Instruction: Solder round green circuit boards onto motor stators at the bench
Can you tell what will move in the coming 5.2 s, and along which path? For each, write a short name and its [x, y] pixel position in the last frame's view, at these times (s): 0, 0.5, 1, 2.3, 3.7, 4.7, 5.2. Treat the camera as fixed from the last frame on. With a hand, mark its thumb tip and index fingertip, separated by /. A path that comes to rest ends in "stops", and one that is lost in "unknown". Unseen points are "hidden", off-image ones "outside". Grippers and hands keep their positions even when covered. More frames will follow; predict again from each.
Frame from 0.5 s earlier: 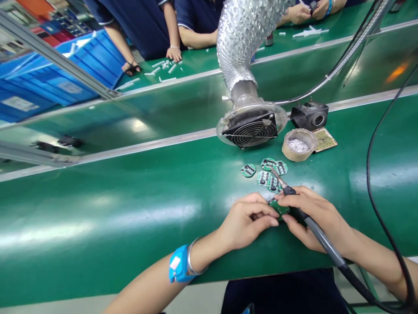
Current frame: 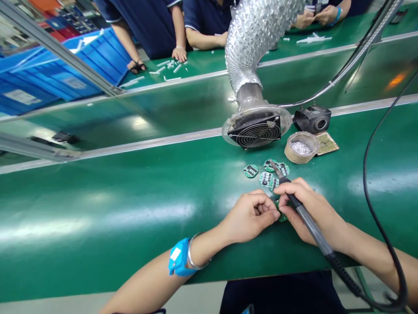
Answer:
soldering iron: [303, 212] [329, 222] [341, 236] [368, 195] [308, 210] [310, 215] [311, 210]
round green circuit board: [281, 211] [282, 208] [283, 207] [283, 208] [276, 201] [285, 204] [282, 206]
left hand: [281, 215]/[274, 217] [271, 211]/[270, 214] [271, 209]/[271, 213] [272, 208]/[272, 215] [275, 212]/[274, 205] [286, 221]/[282, 202] [285, 223]/[280, 197]
right hand: [286, 207]/[274, 194] [309, 215]/[295, 195] [324, 230]/[308, 225] [330, 185]/[325, 173] [286, 199]/[284, 202] [295, 211]/[291, 210] [289, 215]/[285, 203]

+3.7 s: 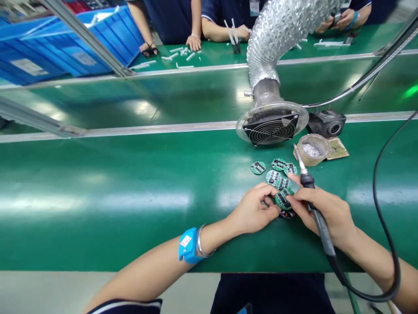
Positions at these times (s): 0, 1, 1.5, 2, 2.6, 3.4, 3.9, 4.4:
soldering iron: [317, 212] [318, 217] [320, 212] [311, 220] [305, 226] [318, 226] [316, 218] hidden
round green circuit board: [284, 200] [292, 204] [289, 206] [291, 209] [290, 213] [289, 208] stops
left hand: [280, 211]/[280, 204] [291, 221]/[288, 202] [290, 223]/[287, 197] [294, 223]/[292, 205] [295, 224]/[295, 203] [284, 214]/[288, 203] [280, 206]/[284, 206] [281, 227]/[288, 197]
right hand: [294, 199]/[293, 201] [302, 212]/[299, 210] [296, 215]/[293, 203] [289, 225]/[298, 209] [291, 221]/[293, 207] [293, 220]/[300, 212] [292, 221]/[300, 211] unknown

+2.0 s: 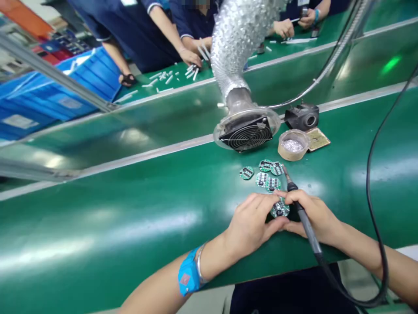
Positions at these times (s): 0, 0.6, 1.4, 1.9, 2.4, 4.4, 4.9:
soldering iron: [302, 215] [298, 222] [310, 219] [307, 211] hidden hidden hidden
round green circuit board: [280, 208] [280, 212] [278, 207] [279, 208] [278, 208] [186, 192] [186, 192]
copper-wound motor stator: hidden hidden [276, 210] [276, 211] [272, 212] [194, 194] [194, 194]
left hand: [287, 221]/[282, 203] [287, 221]/[284, 200] [277, 214]/[280, 201] [273, 206]/[277, 205] [276, 227]/[277, 196] [144, 139]/[136, 139] [140, 127]/[134, 128]

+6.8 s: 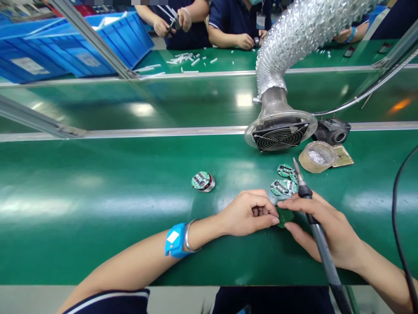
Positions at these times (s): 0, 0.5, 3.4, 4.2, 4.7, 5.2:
soldering iron: [314, 224] [307, 232] hidden [318, 239] [341, 254] [360, 282]
copper-wound motor stator: hidden hidden [217, 147] [225, 154] stops
left hand: [278, 222]/[277, 221] [280, 222]/[276, 223] [220, 155]/[221, 138] [284, 236]/[279, 233] [278, 225]/[281, 229] [280, 224]/[281, 227]
right hand: [293, 224]/[286, 210] [293, 224]/[286, 226] unknown

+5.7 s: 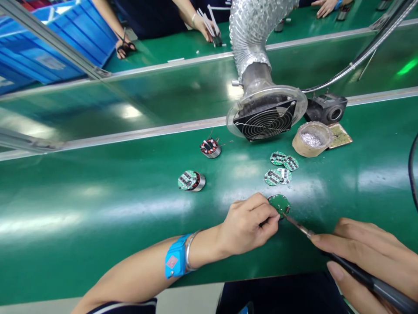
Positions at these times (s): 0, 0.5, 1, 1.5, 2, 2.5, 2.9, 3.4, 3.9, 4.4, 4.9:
soldering iron: [356, 270] [309, 224] [311, 215] [304, 213] [353, 234] [348, 249] [374, 223] [327, 220] [310, 217] [308, 210] [311, 208]
left hand: [275, 214]/[276, 218] [271, 231]/[267, 218] [292, 216]/[278, 215] [275, 205]/[268, 208] [271, 209]/[271, 211] [273, 208]/[273, 211] [273, 208]/[272, 211] [275, 218]/[275, 211] [265, 212]/[267, 211] [264, 209]/[268, 211] [284, 216]/[273, 206]
right hand: [339, 258]/[318, 245] [291, 214]/[279, 209] [291, 211]/[282, 202] [283, 202]/[273, 196] [328, 227]/[307, 210] [327, 234]/[306, 229] [346, 208]/[331, 197] [301, 216]/[297, 216] [286, 208]/[275, 208] [293, 208]/[281, 207] [296, 206]/[287, 206]

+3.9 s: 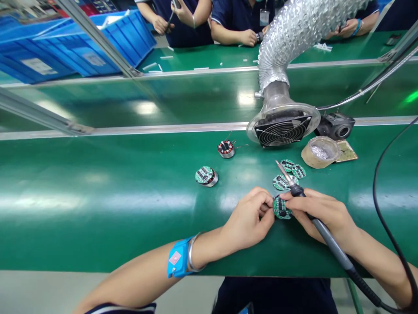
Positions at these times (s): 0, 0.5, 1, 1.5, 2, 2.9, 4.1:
soldering iron: [315, 220] [313, 215] [316, 213] [321, 213] [326, 213] [305, 228] [313, 237]
round green circuit board: [282, 207] [284, 207] [289, 205] [290, 206] [289, 212] stops
left hand: [272, 213]/[275, 212] [271, 211]/[275, 212] [289, 220]/[279, 209] [286, 218]/[281, 207] [300, 236]/[294, 213] [298, 227]/[292, 203] [291, 226]/[290, 208]
right hand: [293, 210]/[285, 208] [298, 212]/[288, 210] [302, 210]/[294, 209] [299, 214]/[298, 210] [296, 240]/[301, 206] [292, 221]/[292, 210] [294, 223]/[295, 217]

